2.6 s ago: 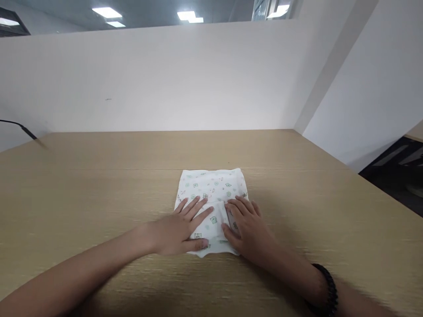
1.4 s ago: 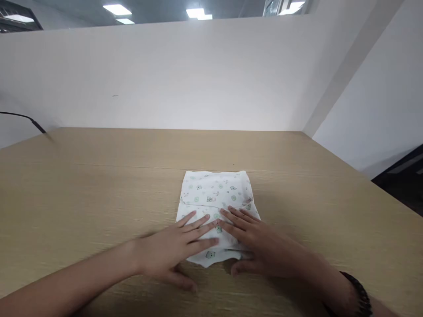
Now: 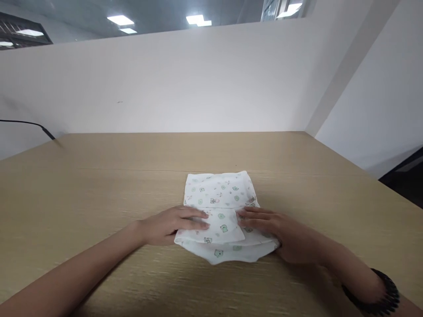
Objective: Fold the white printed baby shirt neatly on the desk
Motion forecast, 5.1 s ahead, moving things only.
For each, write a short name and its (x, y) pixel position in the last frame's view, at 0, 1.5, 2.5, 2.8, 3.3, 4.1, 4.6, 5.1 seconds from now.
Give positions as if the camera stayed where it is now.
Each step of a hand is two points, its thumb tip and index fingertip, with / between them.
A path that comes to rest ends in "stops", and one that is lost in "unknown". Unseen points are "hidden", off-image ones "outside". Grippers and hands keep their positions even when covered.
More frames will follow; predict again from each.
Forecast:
left hand: (191, 247)/(210, 230) (194, 199)/(197, 205) (192, 205)/(197, 195) (193, 210)/(196, 188) (201, 235)/(206, 205) (187, 197)/(186, 187) (184, 193)/(188, 186) (187, 195)/(187, 185)
right hand: (276, 242)/(239, 225) (253, 209)/(249, 204) (254, 213)/(249, 196) (255, 215)/(252, 196) (249, 227)/(255, 201) (259, 211)/(259, 210) (259, 206)/(261, 197) (255, 200)/(257, 193)

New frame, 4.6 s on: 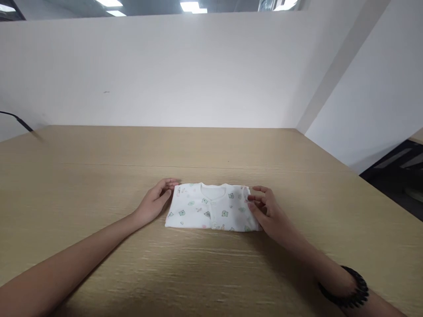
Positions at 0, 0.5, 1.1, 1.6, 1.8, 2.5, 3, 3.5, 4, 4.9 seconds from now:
white printed baby shirt: (212, 208) (213, 208) (217, 208) (218, 211) (220, 208) (218, 209) (221, 208) (225, 205) (227, 206) (228, 205)
left hand: (174, 189)/(178, 182) (177, 191)/(178, 181) (182, 196)/(184, 184) (183, 202)/(188, 190) (184, 203)/(188, 188) (201, 259)/(212, 218) (195, 237)/(198, 197) (186, 212)/(177, 188) (191, 219)/(193, 196) (187, 220)/(190, 202)
right hand: (249, 201)/(252, 192) (245, 196)/(248, 188) (249, 198)/(256, 199) (252, 193)/(253, 191) (256, 191)/(255, 192) (233, 216)/(238, 191) (252, 204)/(268, 186) (245, 211)/(261, 192) (255, 201)/(262, 199) (259, 195)/(260, 188)

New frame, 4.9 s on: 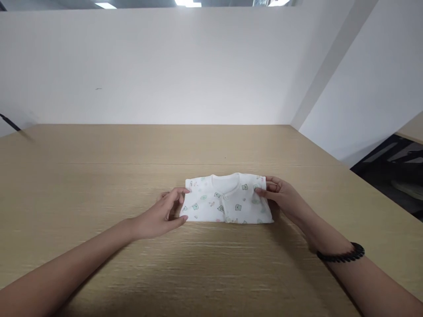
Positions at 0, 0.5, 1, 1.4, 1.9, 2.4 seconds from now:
white printed baby shirt: (226, 200) (225, 203) (224, 202) (221, 203) (219, 202) (218, 202)
left hand: (186, 216)/(188, 198) (184, 215)/(189, 199) (183, 216)/(190, 202) (182, 212)/(188, 198) (193, 228)/(193, 191) (194, 226)/(197, 190)
right hand: (256, 189)/(257, 182) (256, 192)/(258, 186) (260, 183)/(258, 175) (273, 178)/(270, 166) (255, 189)/(254, 172) (236, 203)/(241, 178)

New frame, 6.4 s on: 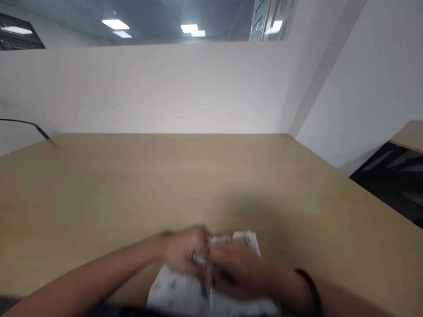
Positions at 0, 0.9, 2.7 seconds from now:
white printed baby shirt: (211, 280) outside hidden
right hand: (210, 279)/(212, 277) outside unknown

